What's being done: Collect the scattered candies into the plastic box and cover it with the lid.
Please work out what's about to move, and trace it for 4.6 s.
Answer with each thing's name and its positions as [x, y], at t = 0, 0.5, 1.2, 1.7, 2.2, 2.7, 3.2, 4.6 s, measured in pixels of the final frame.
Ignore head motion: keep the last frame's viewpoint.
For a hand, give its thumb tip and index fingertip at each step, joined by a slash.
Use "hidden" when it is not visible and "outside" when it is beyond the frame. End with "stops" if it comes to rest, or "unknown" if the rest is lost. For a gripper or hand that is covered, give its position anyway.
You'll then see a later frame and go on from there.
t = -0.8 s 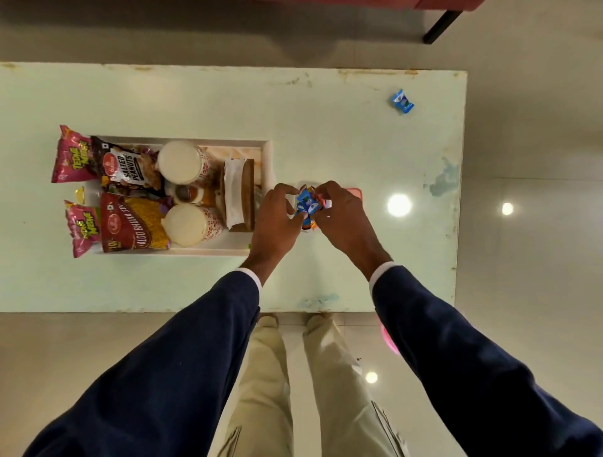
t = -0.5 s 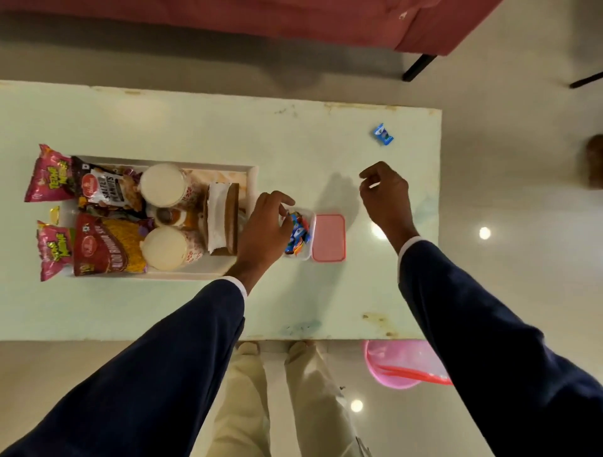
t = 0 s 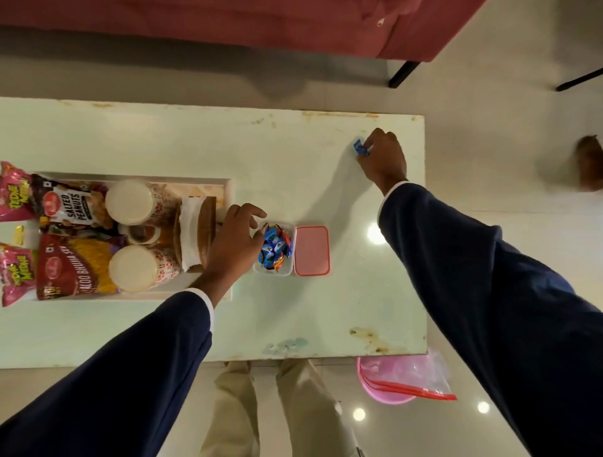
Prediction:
blue wrapped candy: [361, 148] [268, 240] hidden hidden hidden hidden hidden hidden
pink plastic lid: [312, 251] [312, 251] [298, 253] [254, 261] [249, 266] [255, 254] stops
left hand: [258, 230]/[262, 215] [254, 246]/[252, 227] [253, 254]/[248, 227] [251, 220]/[266, 227] [259, 252]/[251, 229] [256, 250]/[251, 224] [256, 254]/[253, 220] [256, 266]/[259, 212]
right hand: [365, 154]/[372, 146] [274, 255]/[280, 241] [292, 265]/[327, 247] [305, 247]/[290, 232] [285, 243]/[291, 230] [288, 237]/[297, 229] [286, 243]/[292, 222] [285, 269]/[292, 246]

